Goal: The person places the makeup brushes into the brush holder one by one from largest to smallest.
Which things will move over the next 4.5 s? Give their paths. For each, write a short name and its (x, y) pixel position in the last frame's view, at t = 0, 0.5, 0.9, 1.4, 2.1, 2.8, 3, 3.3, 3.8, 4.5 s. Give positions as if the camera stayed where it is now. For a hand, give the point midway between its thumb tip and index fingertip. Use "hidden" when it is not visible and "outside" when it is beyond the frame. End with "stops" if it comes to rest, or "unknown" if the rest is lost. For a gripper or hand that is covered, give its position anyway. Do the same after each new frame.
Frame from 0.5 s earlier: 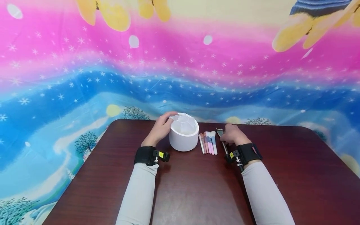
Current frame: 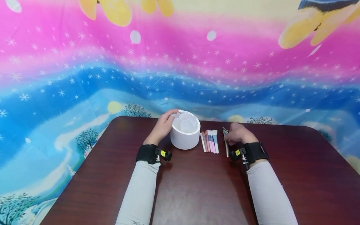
large gold flat makeup brush: (226, 142) (228, 141) (228, 136) (228, 128) (223, 117) (221, 109) (218, 107) (215, 106) (212, 107) (209, 110)
right hand: (229, 141) (230, 137) (230, 134) (229, 126) (225, 115) (223, 107) (221, 105) (218, 105) (214, 107) (210, 110)

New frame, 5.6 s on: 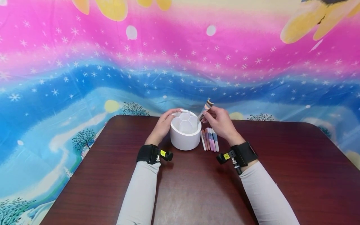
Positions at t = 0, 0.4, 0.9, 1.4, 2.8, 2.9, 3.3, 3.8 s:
large gold flat makeup brush: (204, 112) (201, 113) (192, 113) stops
right hand: (204, 113) (204, 114) (205, 112) (209, 112) (219, 133) (218, 134) (220, 137) (219, 138)

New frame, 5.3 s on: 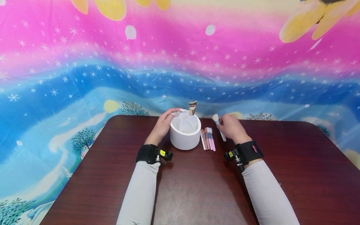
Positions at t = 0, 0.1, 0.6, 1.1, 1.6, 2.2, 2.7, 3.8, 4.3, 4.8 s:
white and blue powder brush: (219, 128) (218, 126) (217, 123) (215, 119) (213, 114) (211, 111) (211, 108) (208, 106) (206, 107) (203, 109)
right hand: (221, 127) (220, 125) (218, 121) (216, 116) (214, 112) (213, 109) (214, 107) (212, 105) (210, 107) (206, 110)

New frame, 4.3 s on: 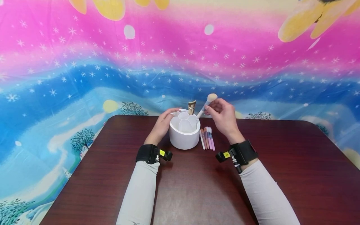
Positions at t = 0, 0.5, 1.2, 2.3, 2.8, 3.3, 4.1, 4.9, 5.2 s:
white and blue powder brush: (205, 107) (203, 109) (201, 113) (195, 121) stops
right hand: (209, 106) (206, 109) (203, 113) (204, 112) (208, 112) (213, 119) (214, 130) (215, 137) (216, 137)

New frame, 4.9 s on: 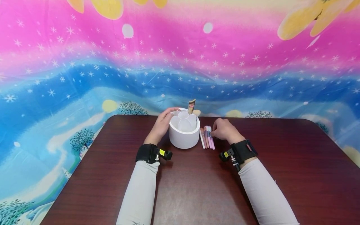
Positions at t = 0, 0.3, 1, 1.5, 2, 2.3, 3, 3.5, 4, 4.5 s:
lilac makeup brush with pink bristles: (212, 138) (212, 138) (215, 138) (217, 136) (214, 130) (212, 127) (209, 122) (209, 118) (208, 116) (207, 113)
right hand: (214, 136) (215, 136) (218, 136) (219, 135) (217, 130) (213, 126) (210, 120) (210, 116) (210, 115) (208, 112)

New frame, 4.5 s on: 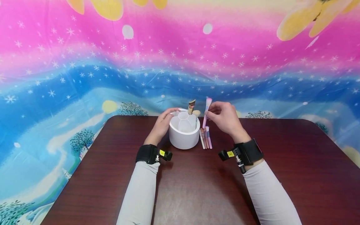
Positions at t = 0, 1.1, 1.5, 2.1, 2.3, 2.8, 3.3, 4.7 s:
lilac makeup brush with pink bristles: (206, 113) (202, 115) (200, 117) (197, 123) stops
right hand: (208, 112) (204, 115) (203, 117) (202, 118) (202, 118) (207, 117) (208, 123) (216, 137)

